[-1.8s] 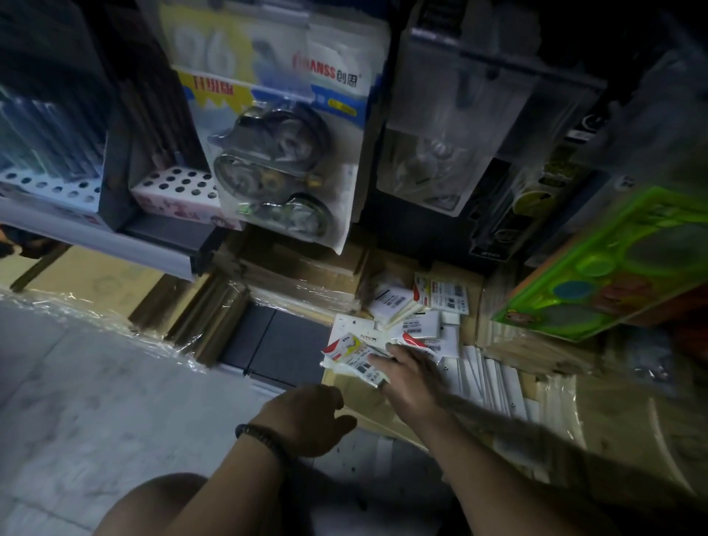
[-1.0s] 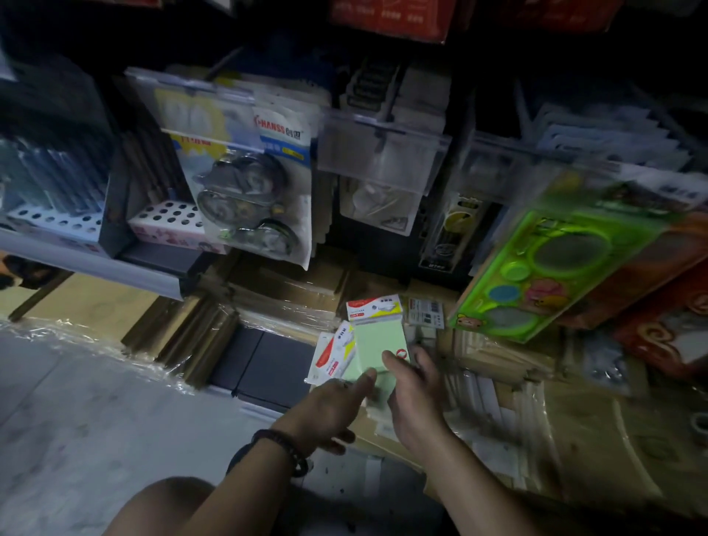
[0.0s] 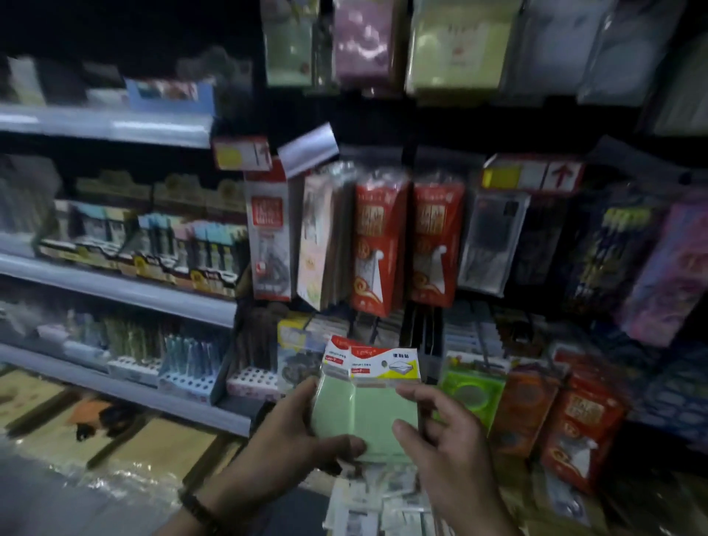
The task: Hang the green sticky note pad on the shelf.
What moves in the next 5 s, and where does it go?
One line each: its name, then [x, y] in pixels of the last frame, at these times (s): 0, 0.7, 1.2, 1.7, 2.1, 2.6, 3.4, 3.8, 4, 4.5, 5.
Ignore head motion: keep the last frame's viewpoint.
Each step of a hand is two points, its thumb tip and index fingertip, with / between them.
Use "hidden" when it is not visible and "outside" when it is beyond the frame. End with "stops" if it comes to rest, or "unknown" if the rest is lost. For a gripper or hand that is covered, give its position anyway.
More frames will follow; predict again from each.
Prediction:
green sticky note pad: [386, 403] [323, 120] [266, 37] [258, 5] [265, 20] [273, 39] outside hidden hidden hidden hidden
green sticky note pad: [334, 395] [221, 107] [207, 63] [204, 45] [224, 67] [233, 77] [239, 26] [252, 11] [252, 10] [270, 32] [282, 26]
left hand: [357, 447]/[347, 395] [237, 139]/[220, 18] [209, 74]/outside [214, 76]/outside [226, 74]/outside [241, 75]/[245, 38] [241, 55]/[237, 3] [239, 61]/outside [242, 66]/outside [263, 58]/outside [285, 82]/[273, 51]
right hand: [392, 426]/[395, 396] [350, 139]/[335, 99] [285, 38]/outside [287, 22]/outside [284, 19]/outside [303, 58]/[301, 18] [266, 48]/outside [279, 25]/outside [278, 24]/outside [290, 26]/outside [281, 62]/[288, 19]

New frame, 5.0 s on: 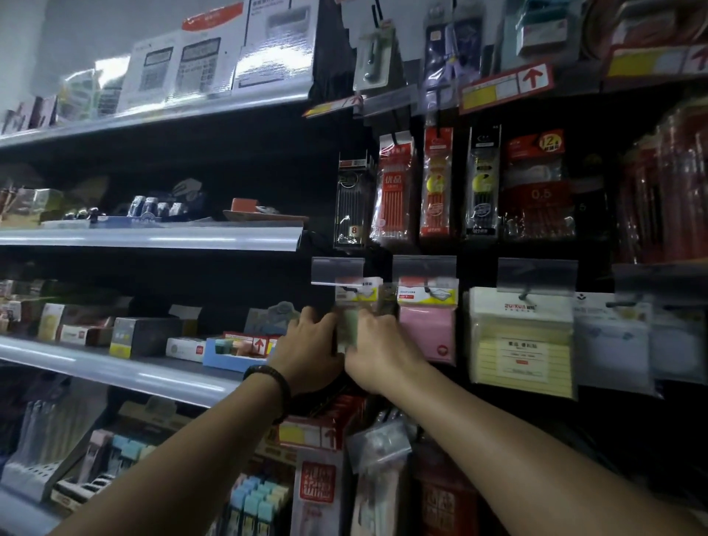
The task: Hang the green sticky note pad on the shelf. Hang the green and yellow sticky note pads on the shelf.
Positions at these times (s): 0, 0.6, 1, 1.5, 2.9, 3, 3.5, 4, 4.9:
yellow sticky note pad: hidden hidden outside outside outside outside outside outside [539, 383]
green sticky note pad: hidden hidden outside outside outside outside outside outside [447, 431]
left hand: [351, 353]/[340, 322] outside outside outside outside outside outside outside [494, 403]/[525, 349]
right hand: [352, 347]/[359, 309] outside outside outside outside outside outside outside [591, 387]/[600, 337]

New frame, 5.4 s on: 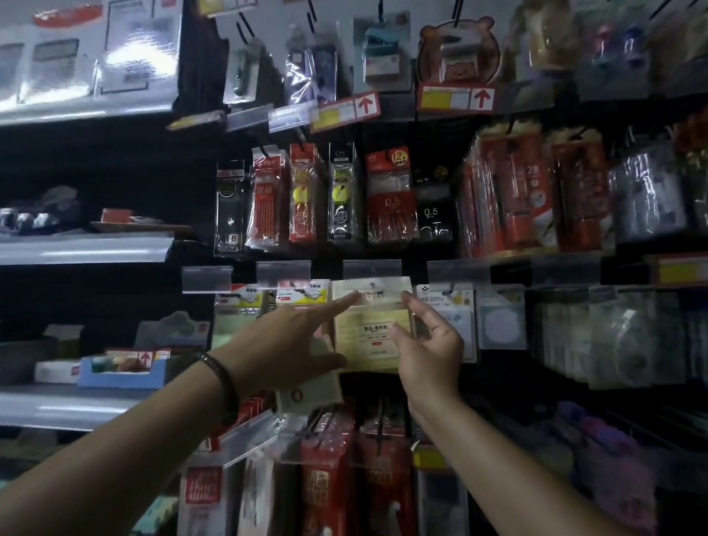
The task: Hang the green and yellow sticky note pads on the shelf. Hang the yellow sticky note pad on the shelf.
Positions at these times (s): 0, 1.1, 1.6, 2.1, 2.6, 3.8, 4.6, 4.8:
green sticky note pad: [309, 386] [256, 370] [210, 339] [218, 323] [230, 324] hidden hidden hidden
left hand: [349, 356]/[362, 280] [234, 372]/[233, 327] [193, 348]/[197, 318] [204, 326]/[201, 293] [221, 342]/[227, 299] outside outside outside
right hand: [392, 326]/[405, 295] [281, 383]/[289, 368] [233, 341]/[225, 317] [237, 323]/[233, 296] [228, 339]/[245, 293] outside outside outside

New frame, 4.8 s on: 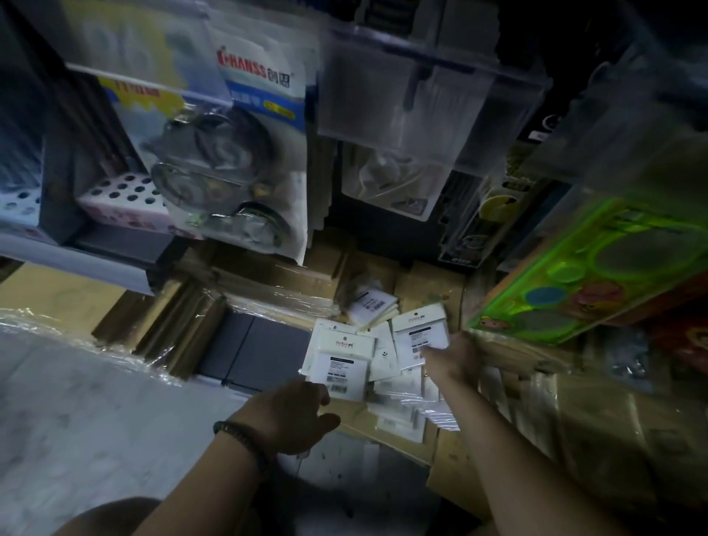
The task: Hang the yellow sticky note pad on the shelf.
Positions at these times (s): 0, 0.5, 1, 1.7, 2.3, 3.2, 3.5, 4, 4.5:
yellow sticky note pad: [420, 336] [352, 361] [345, 360] [440, 405] hidden hidden hidden hidden hidden
yellow sticky note pad: [341, 366] hidden hidden [393, 379] hidden hidden hidden hidden hidden
left hand: [338, 412]/[330, 392] [315, 385]/[306, 382] [318, 370]/[304, 371] [453, 474]/[452, 450] unknown
right hand: [415, 350]/[433, 349] [367, 382]/[368, 382] [353, 386]/[359, 391] [448, 474]/[459, 464] unknown

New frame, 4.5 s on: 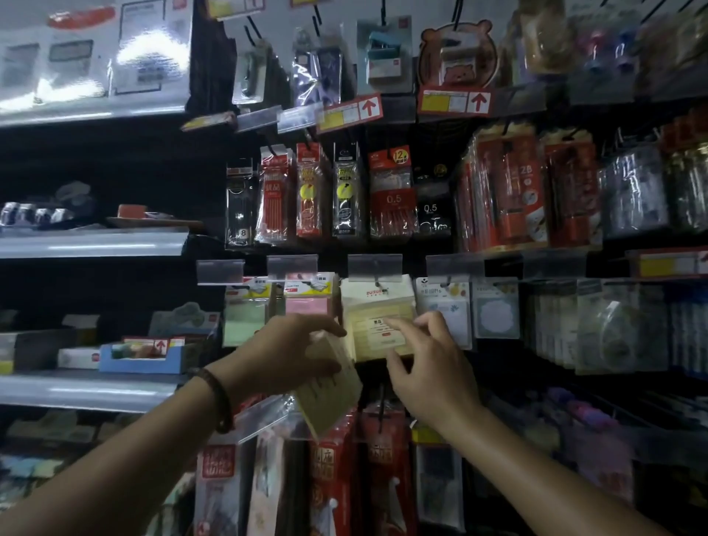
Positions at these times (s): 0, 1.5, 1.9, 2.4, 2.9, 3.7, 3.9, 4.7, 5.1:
yellow sticky note pad: [326, 387] [375, 316] stops
left hand: [333, 363]/[345, 331] [350, 320]/[355, 283] [351, 335]/[360, 287] [379, 463]/[382, 447] outside outside outside outside outside
right hand: [387, 348]/[389, 314] [399, 309]/[399, 283] [390, 333]/[398, 285] [415, 438]/[414, 426] outside outside outside outside outside

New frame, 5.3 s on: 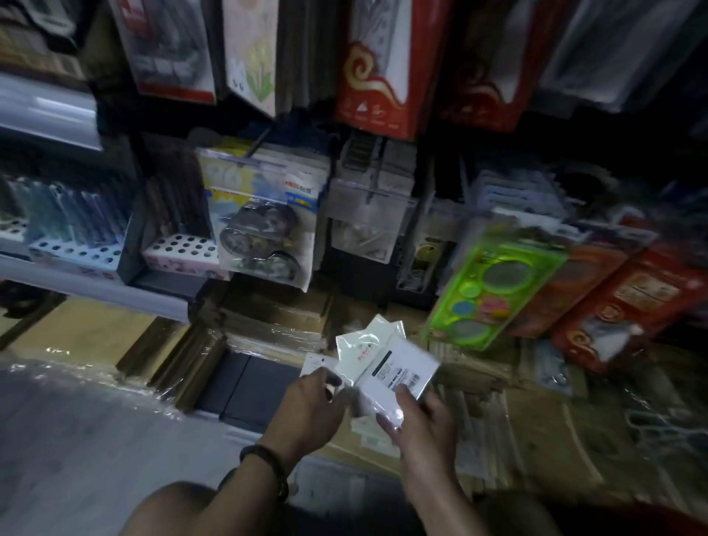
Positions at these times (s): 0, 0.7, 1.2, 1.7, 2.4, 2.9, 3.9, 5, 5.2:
yellow sticky note pad: [361, 348] [584, 354] hidden hidden hidden hidden hidden hidden hidden
yellow sticky note pad: [393, 377] [423, 296] hidden hidden hidden hidden hidden hidden hidden
left hand: [355, 384]/[342, 388] [499, 355]/[488, 356] unknown
right hand: [397, 389]/[393, 388] [537, 437]/[555, 436] unknown

